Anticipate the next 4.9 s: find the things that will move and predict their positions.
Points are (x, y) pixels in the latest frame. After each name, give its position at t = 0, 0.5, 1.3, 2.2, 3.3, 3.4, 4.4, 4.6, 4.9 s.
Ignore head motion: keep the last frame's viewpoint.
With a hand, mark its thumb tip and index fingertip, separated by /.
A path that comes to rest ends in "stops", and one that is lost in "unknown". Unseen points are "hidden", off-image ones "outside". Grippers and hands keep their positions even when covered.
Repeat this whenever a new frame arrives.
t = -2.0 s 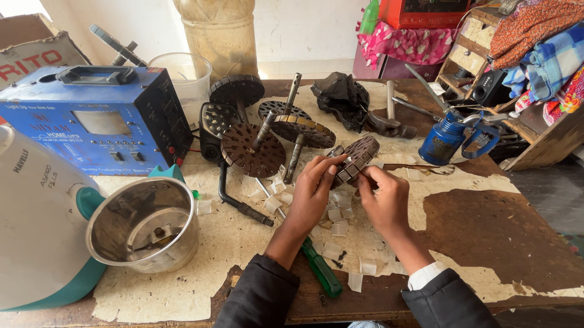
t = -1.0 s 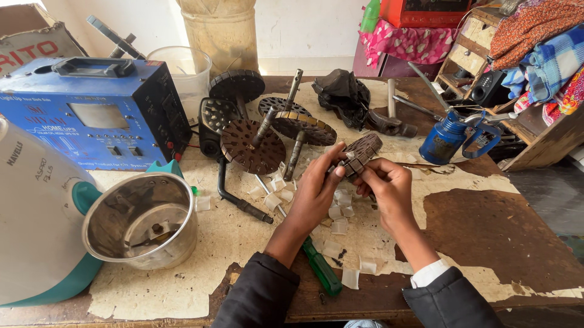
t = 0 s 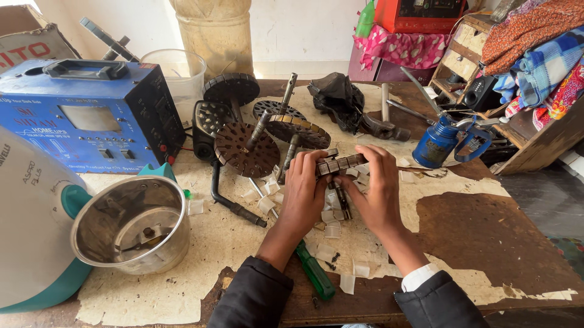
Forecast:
brown slotted fan stator with shaft: (340, 165) (337, 167) (337, 167) (337, 174) (336, 172) (336, 172) (337, 181) stops
left hand: (326, 178)/(325, 152) (327, 174)/(321, 156) (326, 177)/(317, 156) (325, 170)/(315, 149) (326, 183)/(320, 158) (326, 183)/(312, 148) (319, 172)/(322, 164) (315, 166)/(318, 158) (311, 167)/(320, 167)
right hand: (339, 176)/(358, 146) (344, 177)/(353, 147) (349, 177)/(351, 150) (350, 169)/(343, 174) (361, 163)/(370, 142) (352, 165)/(355, 140) (331, 177)/(333, 170) stops

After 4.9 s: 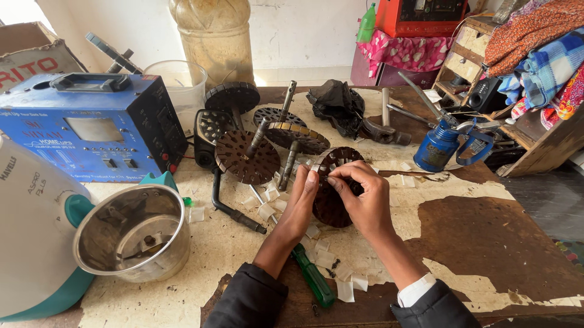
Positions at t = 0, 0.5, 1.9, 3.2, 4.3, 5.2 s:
brown slotted fan stator with shaft: (338, 187) (338, 185) (337, 185) (339, 185) (351, 195) (354, 192)
left hand: (312, 173)/(322, 173) (320, 170)/(315, 160) (319, 177)/(314, 169) (320, 178)/(319, 169) (331, 182)/(334, 181) (330, 184)/(337, 174)
right hand: (331, 180)/(332, 175) (344, 171)/(355, 149) (340, 176)/(353, 146) (344, 172)/(355, 145) (354, 182)/(353, 153) (358, 175)/(358, 151)

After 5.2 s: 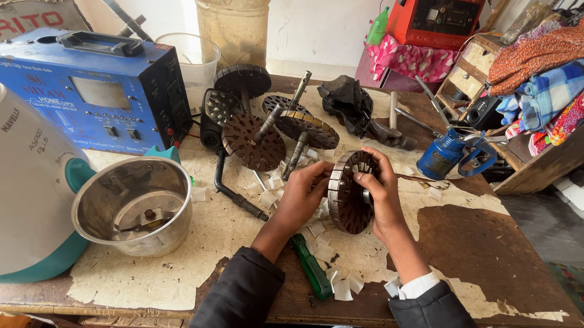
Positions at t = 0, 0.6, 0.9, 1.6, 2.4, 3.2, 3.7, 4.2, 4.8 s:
left hand: (329, 180)/(337, 172) (305, 173)/(306, 145) (331, 176)/(339, 165) (331, 176)/(329, 176) (327, 176)/(333, 175) (331, 179)/(340, 168) (325, 180)/(336, 170) (328, 179)/(334, 178) (327, 182)/(332, 179)
right hand: (359, 175)/(361, 151) (359, 176)/(360, 152) (347, 186)/(349, 152) (342, 190)/(346, 155) (347, 178)/(354, 152) (349, 176)/(359, 153) (345, 179)/(354, 154) stops

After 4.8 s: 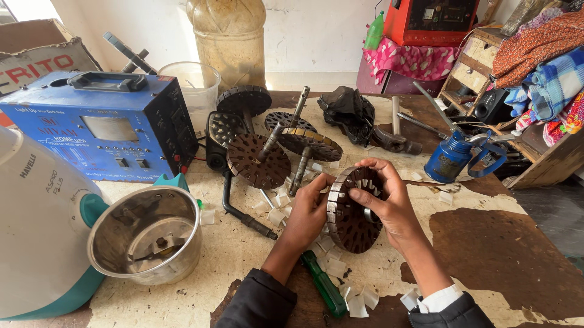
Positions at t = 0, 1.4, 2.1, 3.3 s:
left hand: (335, 192)/(340, 188) (333, 194)/(339, 188) (335, 184)/(341, 183) (340, 192)/(345, 176)
right hand: (353, 190)/(361, 165) (348, 189)/(362, 167) (352, 192)/(361, 165) (352, 192)/(350, 170)

